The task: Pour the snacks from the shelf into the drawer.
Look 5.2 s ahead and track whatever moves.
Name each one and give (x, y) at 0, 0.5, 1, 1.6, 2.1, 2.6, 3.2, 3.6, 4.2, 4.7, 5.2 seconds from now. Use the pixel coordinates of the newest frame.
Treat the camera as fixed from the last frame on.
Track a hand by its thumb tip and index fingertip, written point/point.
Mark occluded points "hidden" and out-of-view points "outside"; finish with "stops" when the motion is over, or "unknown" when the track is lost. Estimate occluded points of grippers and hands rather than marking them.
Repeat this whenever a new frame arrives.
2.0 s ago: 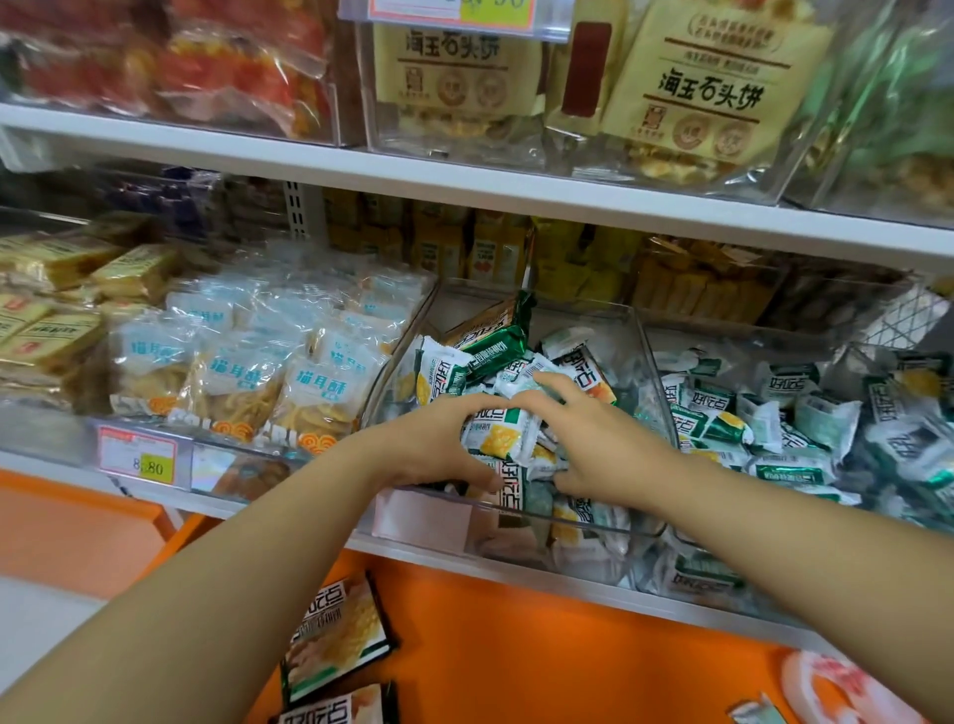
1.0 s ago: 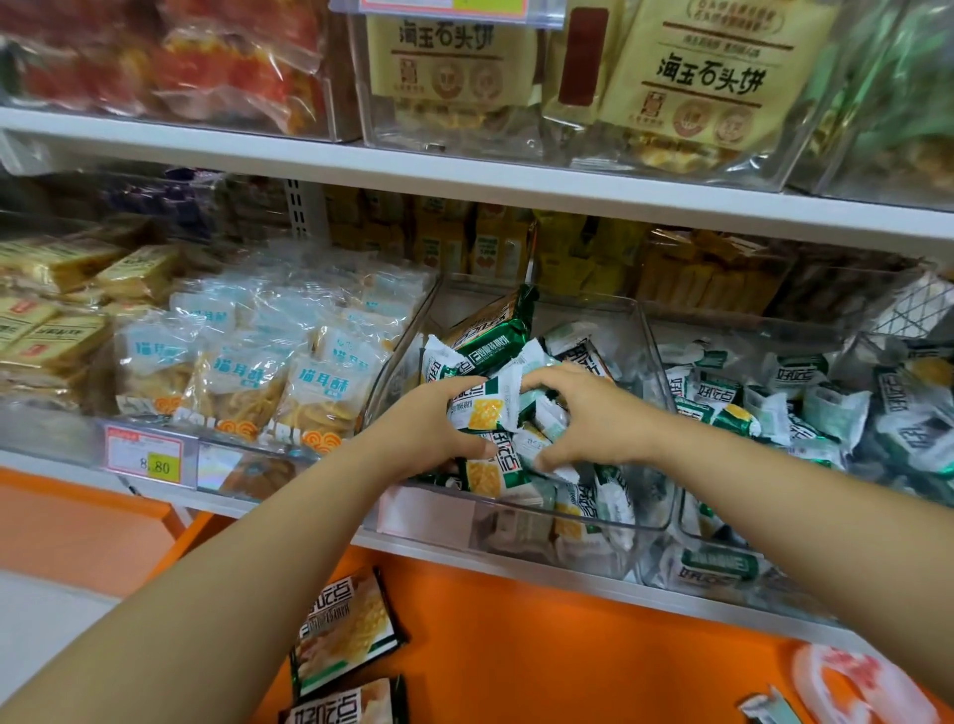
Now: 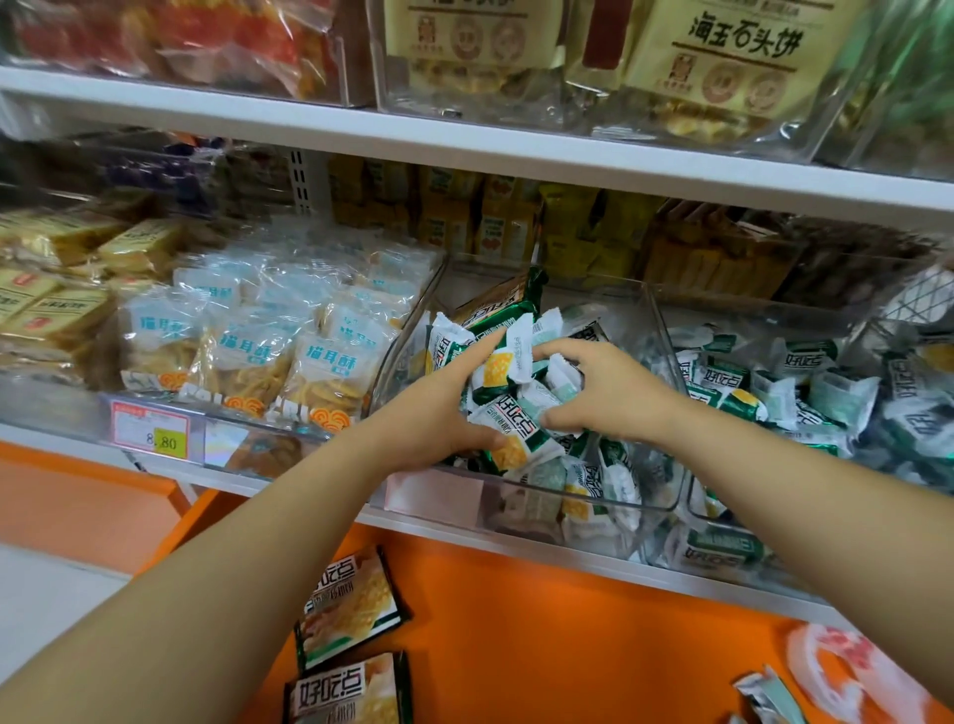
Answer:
bunch of small green-and-white snack packets: (522, 393) (620, 351) hidden outside outside outside hidden hidden hidden hidden hidden
large green-edged cracker pack: (499, 305) (499, 305) (499, 305) (499, 305) (499, 305) (499, 305) (499, 305) (504, 311) (552, 587) (486, 653) (431, 642)
left hand: (508, 444)/(514, 323) (575, 411)/(583, 256) outside outside/(797, 701) outside (701, 596)/(729, 556) (420, 439)/(427, 394) (417, 425)/(423, 377) (357, 523)/(379, 479) unknown
right hand: (539, 414)/(521, 350) (616, 384)/(600, 295) outside outside outside (857, 659)/(816, 594) (513, 344)/(528, 273) (512, 286)/(523, 274) (664, 538)/(651, 540) (517, 653)/(511, 643) (463, 673)/(467, 635)

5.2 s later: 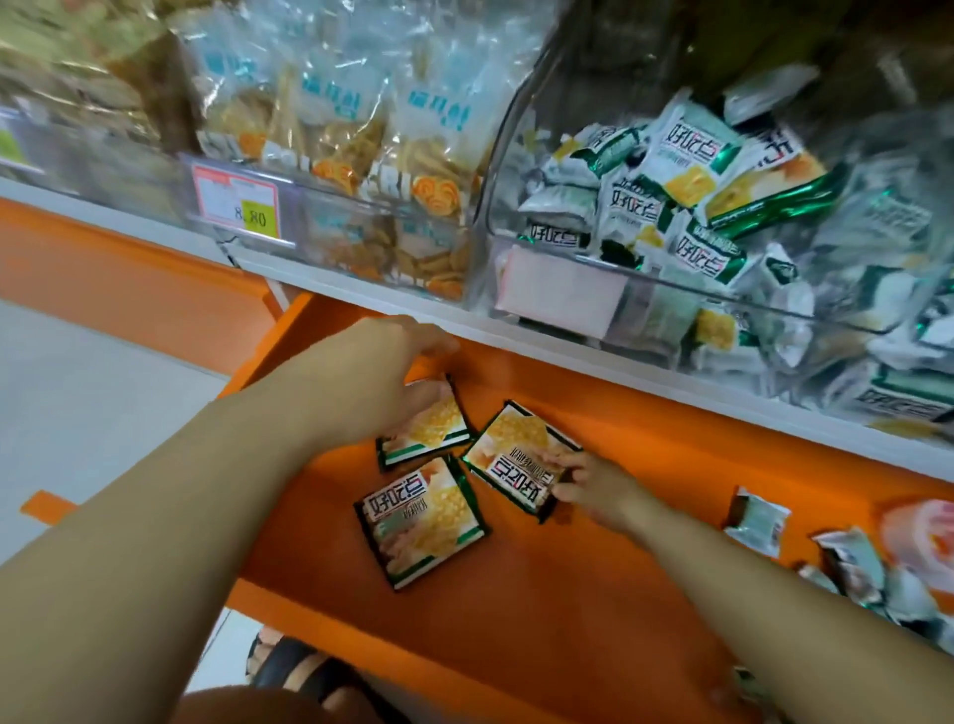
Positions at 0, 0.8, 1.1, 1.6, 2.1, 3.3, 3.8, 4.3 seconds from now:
handful of small green-and-white snack packets: hidden (661, 208) (661, 208) (656, 207) (649, 234) (648, 238) (735, 161) outside
left hand: (450, 380)/(462, 336) (517, 217)/(533, 174) (514, 212)/(538, 176) (520, 205)/(543, 167) (521, 206)/(544, 172) (521, 210)/(543, 171) (624, 166)/(650, 111) (886, 300)/(907, 242)
right hand: (552, 488)/(554, 459) (628, 233)/(642, 92) (644, 231)/(627, 149) (636, 246)/(624, 159) (645, 281)/(573, 213) (617, 273)/(580, 240) (722, 173)/(741, 140) outside

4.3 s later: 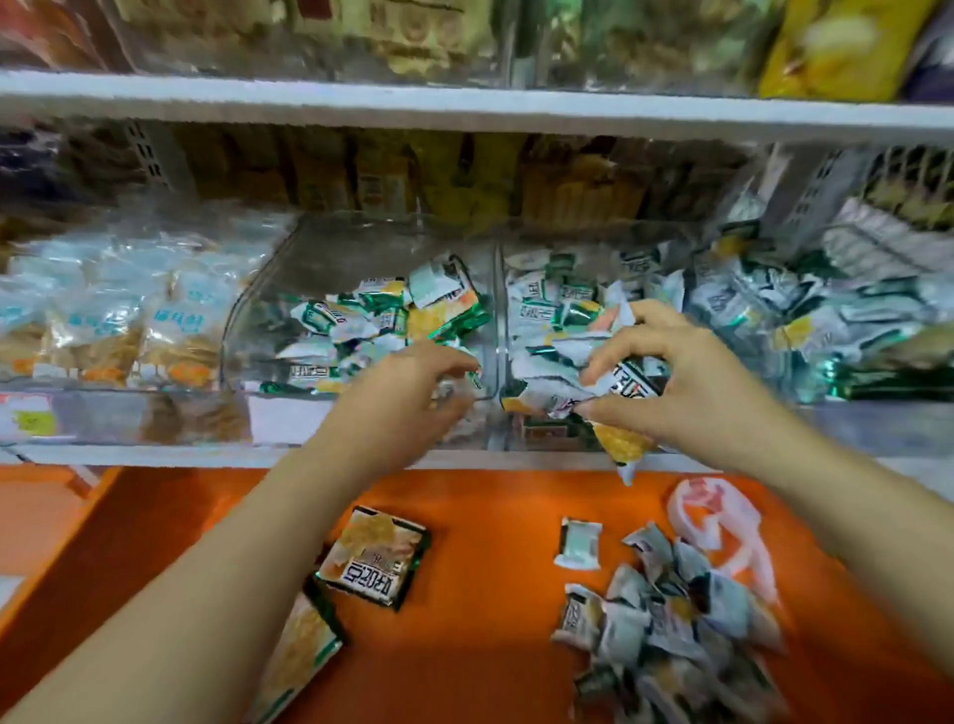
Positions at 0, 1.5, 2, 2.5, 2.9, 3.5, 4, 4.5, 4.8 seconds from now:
handful of small green-and-white snack packets: hidden (320, 360) (324, 353) (324, 314) (596, 562) hidden hidden hidden hidden
handful of small green-and-white snack packets: hidden hidden hidden hidden hidden hidden (371, 373) (376, 377) (410, 294)
left hand: (470, 390)/(480, 353) (262, 364)/(274, 342) (204, 337)/(213, 302) (241, 326)/(253, 298) (389, 441)/(396, 408) (392, 455)/(402, 412) (280, 395)/(294, 358) (278, 377)/(289, 344) (288, 366)/(305, 335)
right hand: (571, 412)/(582, 391) (374, 363)/(362, 315) (326, 381)/(318, 336) (337, 335)/(327, 287) (605, 583)/(590, 530) (558, 527)/(545, 495) (376, 397)/(354, 344) (390, 414)/(354, 378) (399, 335)/(393, 263)

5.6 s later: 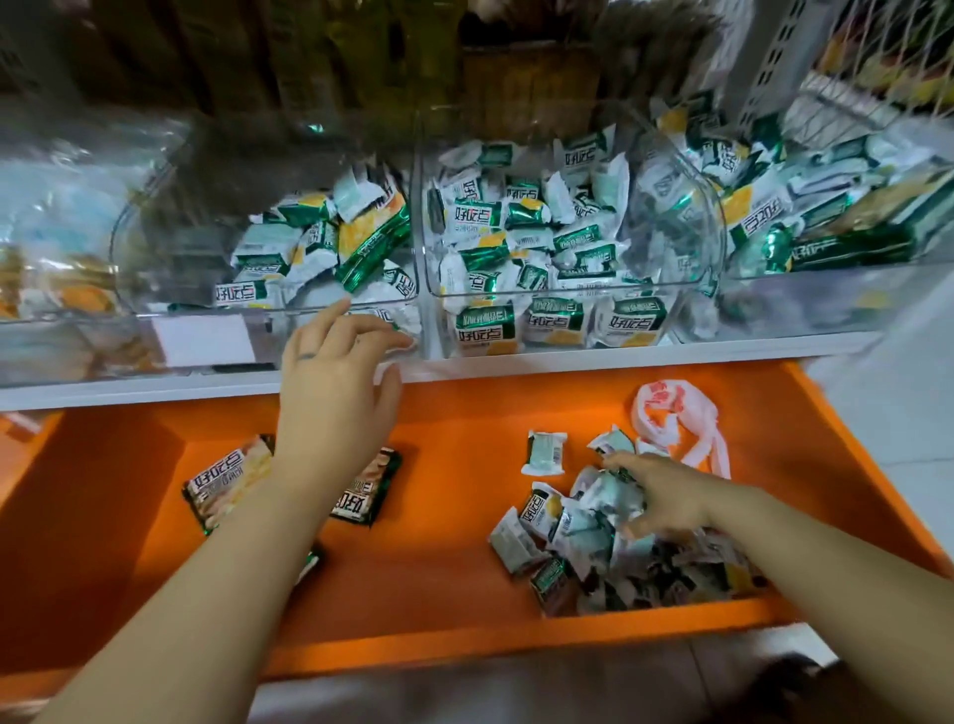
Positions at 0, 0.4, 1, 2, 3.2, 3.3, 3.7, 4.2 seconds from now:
bunch of small green-and-white snack packets: hidden hidden (307, 248) (307, 235) (330, 224) stops
left hand: (389, 363)/(402, 348) (322, 274)/(336, 256) (348, 261)/(360, 168) (314, 260)/(349, 180) (334, 249)/(357, 190) (331, 249)/(354, 194) (338, 250)/(361, 169) (327, 245)/(363, 196)
right hand: (622, 534)/(598, 466) (479, 329)/(463, 297) (400, 193)/(376, 188) (399, 194)/(380, 200) (392, 193)/(374, 196) stops

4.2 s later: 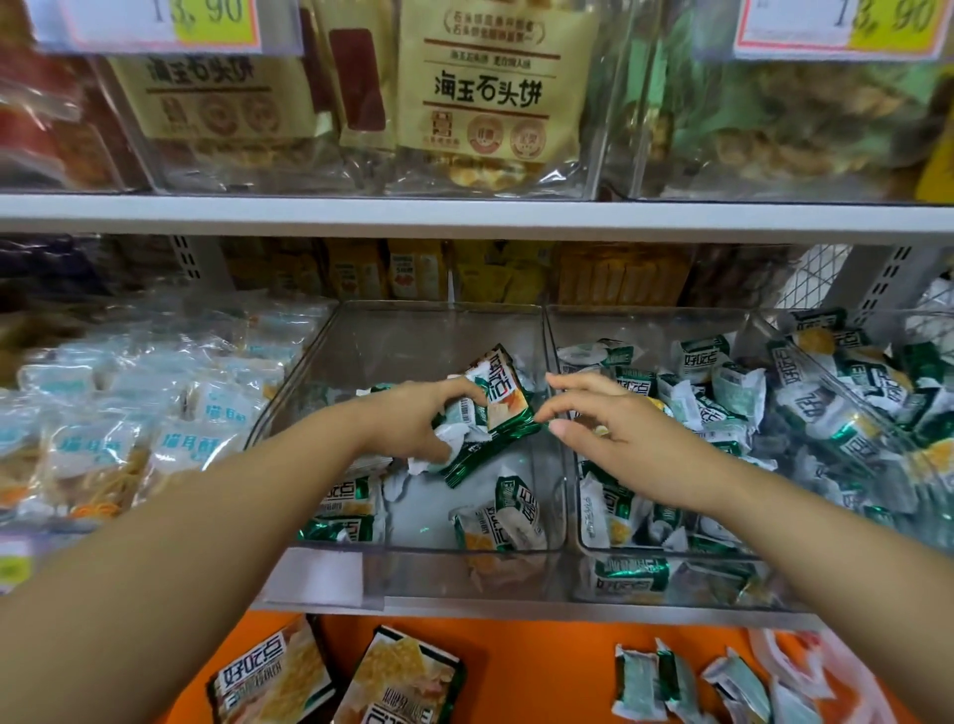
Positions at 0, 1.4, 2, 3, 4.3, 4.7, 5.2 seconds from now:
bunch of small green-and-white snack packets: (452, 430) (361, 627) outside hidden hidden hidden hidden
few small green-and-white snack packets: (499, 521) (643, 527) outside hidden hidden hidden hidden
handful of small green-and-white snack packets: hidden hidden hidden (329, 510) (335, 474) (338, 478) (308, 476)
left hand: (443, 447)/(485, 396) (431, 648)/(442, 511) outside (279, 562)/(295, 509) (256, 533)/(276, 477) (256, 526)/(273, 475) (255, 523)/(274, 469)
right hand: (542, 425)/(521, 427) (631, 560)/(607, 507) outside (426, 507)/(408, 457) (343, 480)/(349, 432) (347, 515)/(359, 444) (344, 505)/(358, 479)

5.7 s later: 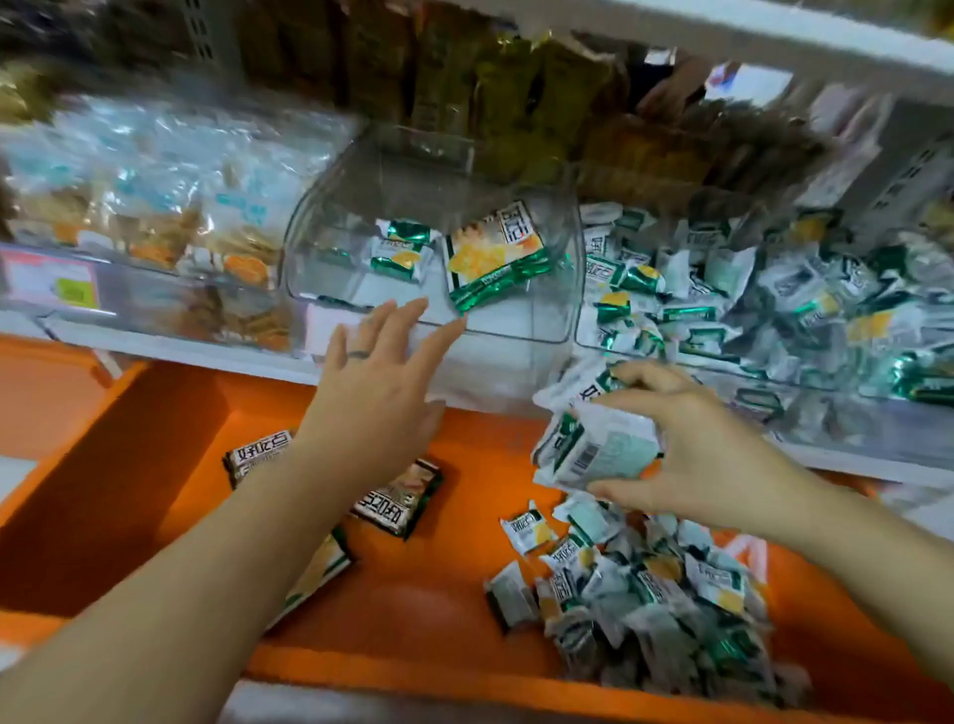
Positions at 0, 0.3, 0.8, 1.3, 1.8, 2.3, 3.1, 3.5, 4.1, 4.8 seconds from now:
handful of small green-and-white snack packets: (596, 433) (642, 567) (610, 517) hidden hidden hidden hidden hidden hidden hidden
large green-edged cracker pack: (495, 255) (495, 255) (495, 255) (482, 258) (502, 244) (413, 532) (323, 489) stops
few small green-and-white snack packets: hidden hidden hidden hidden hidden (355, 316) (355, 316) (355, 316) (352, 305) (469, 198)
left hand: (442, 392)/(457, 311) (449, 430)/(468, 343) (427, 366)/(448, 319) (424, 318)/(450, 286) (406, 336)/(430, 318) (284, 371)/(298, 303) (304, 317)/(322, 291) (308, 303)/(325, 278) (310, 301)/(330, 266) (333, 284)/(353, 250)
right hand: (584, 487)/(570, 394) (643, 609)/(632, 555) (562, 389)/(549, 356) (519, 270)/(501, 255) (546, 244)/(540, 233) (437, 501)/(431, 490) (379, 294)/(367, 282) (355, 322)/(341, 304) (349, 312)/(329, 294) (466, 225)/(457, 177)

